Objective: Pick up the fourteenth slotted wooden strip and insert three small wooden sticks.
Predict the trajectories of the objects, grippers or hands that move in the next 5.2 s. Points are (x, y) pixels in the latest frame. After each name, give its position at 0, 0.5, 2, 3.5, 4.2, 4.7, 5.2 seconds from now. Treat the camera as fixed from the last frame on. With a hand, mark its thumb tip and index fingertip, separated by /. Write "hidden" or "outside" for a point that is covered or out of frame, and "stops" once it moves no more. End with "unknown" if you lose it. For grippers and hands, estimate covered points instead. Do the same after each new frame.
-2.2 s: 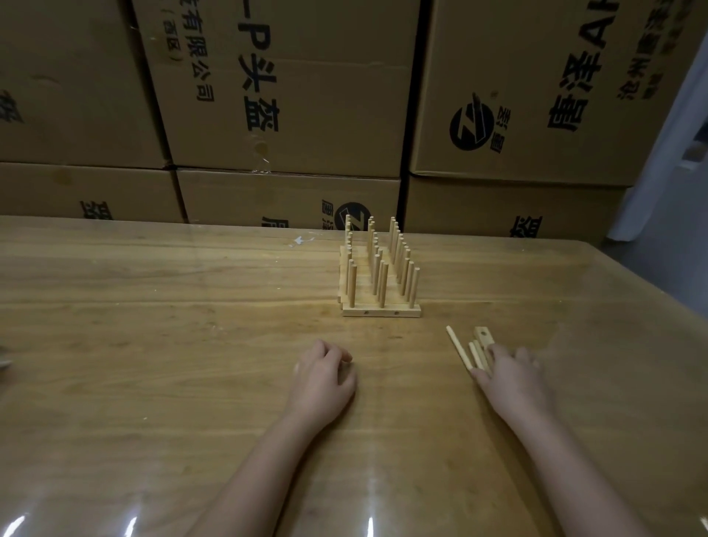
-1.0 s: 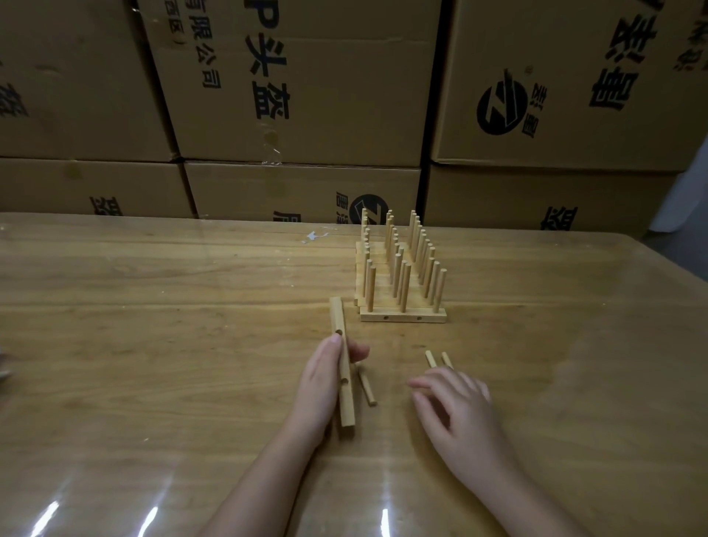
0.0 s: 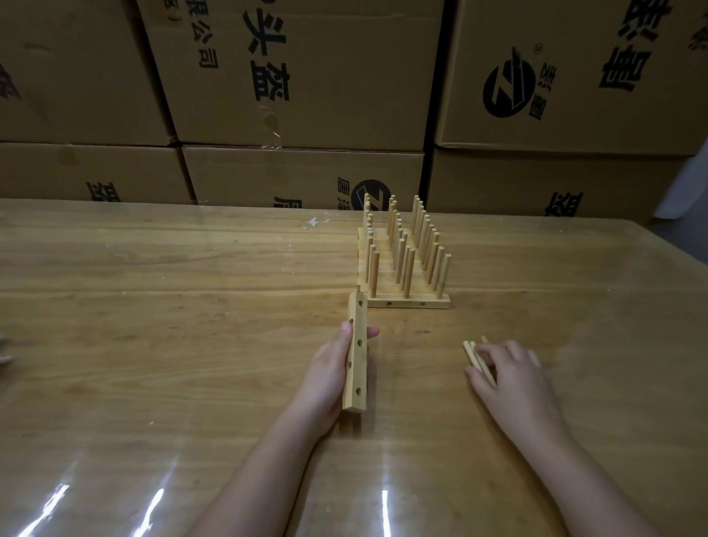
wooden strip with holes: (356, 352) (364, 353) (386, 383) (391, 384) (363, 360) (371, 358) (402, 376)
small wooden stick: (476, 364) (464, 364) (465, 360) (463, 369) (388, 292) (392, 291) (418, 305)
small wooden stick: (485, 365) (485, 365) (485, 365) (485, 365) (496, 368) (480, 360) (449, 361)
left hand: (350, 318)/(382, 328) (361, 322)/(388, 328) (398, 355)/(413, 343) (405, 360)/(415, 342) (361, 329)/(382, 326) (365, 329)/(388, 333) (395, 355)/(408, 352)
right hand: (467, 365)/(474, 345) (465, 365)/(477, 369) (456, 357)/(448, 351) (446, 358)/(435, 348) (496, 366)/(500, 359) (477, 356)/(480, 358) (449, 358)/(438, 358)

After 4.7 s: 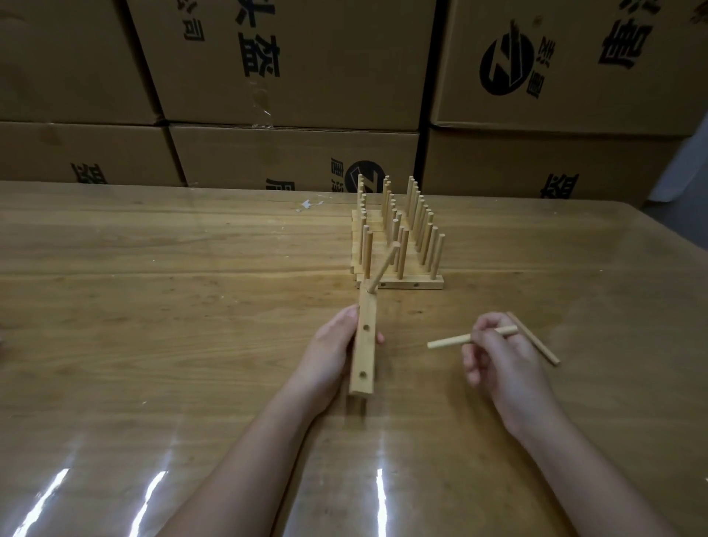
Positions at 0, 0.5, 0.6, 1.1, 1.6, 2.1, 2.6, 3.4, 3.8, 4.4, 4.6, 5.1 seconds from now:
wooden strip with holes: (364, 338) (394, 354) (393, 354) (394, 360) (394, 361) (395, 360) (376, 330) (365, 321) (372, 322) (375, 332) stops
small wooden stick: (384, 267) (408, 280) (407, 281) (412, 291) (410, 292) (413, 292) (365, 261) (336, 259) (342, 270) (360, 279) stops
small wooden stick: (472, 338) (441, 339) (438, 341) (441, 343) (433, 338) (436, 338) (395, 290) (370, 281) (381, 300) (396, 314) stops
small wooden stick: (534, 339) (534, 339) (534, 339) (534, 339) (534, 339) (534, 339) (543, 327) (506, 329) (461, 329) (446, 343) (445, 342) (437, 340)
left hand: (358, 309)/(381, 313) (387, 334)/(401, 331) (387, 334)/(397, 334) (390, 347)/(400, 341) (389, 346)/(399, 344) (390, 345)/(401, 343) (364, 315)/(378, 313) (355, 312)/(366, 304) (365, 319)/(369, 305) (370, 328)/(375, 317) stops
right hand: (469, 334)/(472, 336) (441, 335)/(430, 336) (440, 338)/(429, 339) (434, 338)/(431, 345) (421, 332)/(422, 342) (427, 329)/(421, 336) (509, 341)/(511, 326) (509, 309)/(512, 309) (469, 316)/(458, 322) (438, 337)/(446, 341) (435, 336)/(446, 342) (421, 337)/(436, 344)

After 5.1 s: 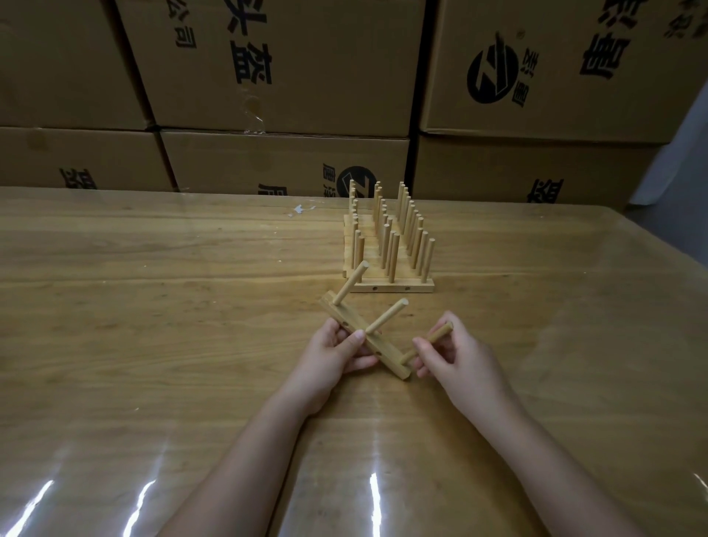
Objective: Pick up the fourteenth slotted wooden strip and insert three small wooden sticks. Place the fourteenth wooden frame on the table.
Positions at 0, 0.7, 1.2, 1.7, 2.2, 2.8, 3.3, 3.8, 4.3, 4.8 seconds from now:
wooden strip with holes: (366, 335) (368, 335) (383, 358) (385, 363) (385, 363) (386, 362) (391, 348) (398, 350) (394, 317) (392, 294)
small wooden stick: (350, 283) (351, 283) (343, 324) (341, 332) (342, 332) (341, 331) (350, 325) (358, 324) (356, 293) (358, 268)
small wooden stick: (386, 317) (389, 315) (391, 332) (388, 334) (388, 335) (388, 334) (394, 320) (402, 323) (396, 292) (393, 269)
small wooden stick: (427, 342) (429, 348) (440, 337) (436, 336) (431, 335) (433, 337) (439, 315) (448, 320) (439, 287) (434, 266)
left hand: (361, 333)/(366, 326) (365, 333)/(367, 322) (364, 354)/(354, 339) (355, 338)/(350, 334) (352, 339)/(353, 332) (335, 367)/(338, 346) (353, 360)/(344, 344) (357, 359)/(351, 343) (358, 320)/(349, 307) (363, 294)/(345, 293)
right hand: (412, 340)/(427, 346) (413, 345)/(426, 349) (432, 330)/(427, 336) (430, 339)/(417, 339) (425, 337)/(414, 341) (454, 323)/(439, 321) (435, 338)/(441, 316) (439, 327)/(438, 339) (491, 305)/(472, 311) (499, 307)/(478, 311)

